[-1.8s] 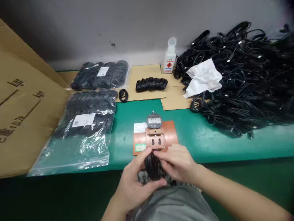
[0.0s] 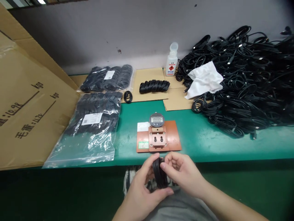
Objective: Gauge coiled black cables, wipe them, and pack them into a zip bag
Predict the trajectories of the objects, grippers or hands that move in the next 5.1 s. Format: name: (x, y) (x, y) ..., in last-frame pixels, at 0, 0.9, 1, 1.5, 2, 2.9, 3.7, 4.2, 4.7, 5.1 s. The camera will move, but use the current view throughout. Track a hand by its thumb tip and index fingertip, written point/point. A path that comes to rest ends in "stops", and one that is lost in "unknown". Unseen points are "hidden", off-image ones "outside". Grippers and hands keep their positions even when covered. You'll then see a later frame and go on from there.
coiled black cable: (160, 173) (160, 175) (158, 176) (158, 173) (158, 171) hidden (125, 95) (127, 93) (126, 95) (126, 95)
coiled black cable: (142, 88) (142, 88) (142, 88) (142, 88) (142, 88) (142, 88) (142, 88) (142, 88) (140, 87) (125, 88)
left hand: (170, 189)/(158, 154) (172, 194)/(160, 156) (170, 197)/(158, 155) (165, 187)/(151, 150) (165, 188)/(154, 155) unknown
right hand: (157, 163)/(166, 168) (157, 165)/(166, 168) (158, 164)/(165, 168) (164, 172)/(160, 159) (162, 179)/(159, 153) (170, 162)/(165, 154) (184, 132)/(180, 131) (184, 132)/(180, 131) (185, 131)/(180, 130) (184, 133)/(180, 131)

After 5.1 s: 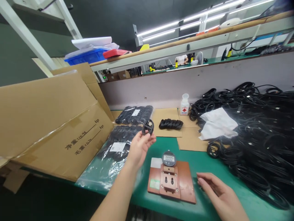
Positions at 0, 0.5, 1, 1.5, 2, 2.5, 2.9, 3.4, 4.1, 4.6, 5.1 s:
coiled black cable: (148, 128) (147, 171) (163, 213) outside outside outside outside outside outside outside outside
left hand: (150, 131)/(151, 130) (138, 171)/(148, 174) outside/(163, 220) outside outside outside outside/(168, 218) (160, 217)/outside (161, 217)/outside outside outside/(170, 213)
right hand: (198, 179)/(195, 176) (201, 185)/(201, 184) (170, 213)/(164, 215) outside/(166, 219) outside/(174, 219) outside outside outside outside outside outside

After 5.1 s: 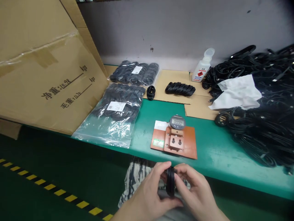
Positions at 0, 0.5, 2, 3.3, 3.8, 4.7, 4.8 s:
coiled black cable: (170, 182) (170, 184) (170, 181) (170, 165) (170, 164) (170, 161) (170, 160)
left hand: (180, 207)/(170, 165) (177, 211)/(175, 169) (178, 217)/(170, 160) (173, 179)/(173, 151) (173, 179)/(172, 150) (173, 174)/(170, 144) (173, 173)/(170, 144)
right hand: (173, 175)/(171, 178) (171, 171)/(172, 177) (178, 175)/(178, 171) (175, 160)/(171, 155) (175, 159)/(172, 155) (177, 156)/(173, 154) (177, 156)/(174, 154)

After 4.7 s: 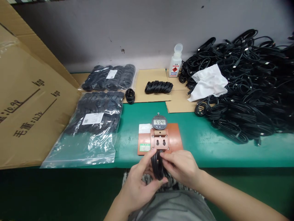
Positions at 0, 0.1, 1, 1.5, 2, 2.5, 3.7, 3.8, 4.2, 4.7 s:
coiled black cable: (158, 166) (158, 165) (157, 164) (158, 164) (158, 165) (158, 164) (158, 174) (159, 174) (161, 176) (158, 175)
left hand: (164, 178)/(155, 148) (163, 178)/(155, 148) (162, 177)/(153, 149) (162, 177)/(153, 147) (162, 178)/(154, 148) (162, 177)/(153, 148) (166, 189)/(155, 157) (168, 187)/(155, 156) (169, 191)/(157, 157) (160, 179)/(156, 161)
right hand: (164, 159)/(160, 157) (164, 159)/(161, 157) (164, 158)/(161, 158) (165, 159)/(160, 158) (164, 159)/(160, 158) (165, 158)/(160, 158) (162, 165)/(162, 168) (163, 168)/(162, 172) (167, 172)/(165, 179) (163, 177)/(160, 177)

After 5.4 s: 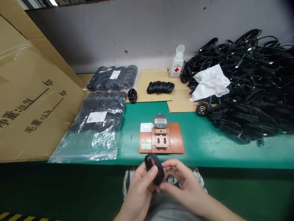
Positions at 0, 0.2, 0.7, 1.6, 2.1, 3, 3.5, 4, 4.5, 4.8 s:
coiled black cable: (154, 169) (156, 168) (157, 168) (165, 169) (166, 171) (169, 183) (165, 179) (162, 176) (158, 167) (157, 166)
left hand: (158, 166)/(161, 165) (160, 166)/(162, 160) (160, 168)/(161, 165) (175, 193)/(171, 168) (175, 189)/(171, 167) (179, 204)/(174, 165) (178, 198)/(168, 164) (175, 195)/(164, 158) (170, 186)/(160, 152) (169, 185)/(159, 151)
right hand: (160, 187)/(161, 169) (160, 184)/(160, 167) (164, 179)/(165, 165) (172, 168)/(173, 166) (171, 166)/(171, 167) (168, 174)/(176, 180) (166, 163)/(174, 173) (163, 164)/(170, 176) (169, 165)/(158, 163) (166, 162)/(158, 159)

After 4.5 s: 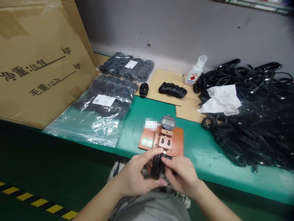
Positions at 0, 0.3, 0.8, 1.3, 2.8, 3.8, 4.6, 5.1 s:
coiled black cable: (157, 165) (157, 164) (157, 165) (158, 164) (158, 160) stops
left hand: (166, 187)/(163, 151) (165, 186)/(163, 151) (167, 185)/(163, 150) (167, 184)/(163, 150) (166, 181)/(162, 146) (166, 176)/(161, 145) stops
right hand: (167, 167)/(159, 162) (164, 163)/(159, 157) (165, 163)/(158, 157) (165, 162)/(159, 156) (166, 160)/(161, 154) stops

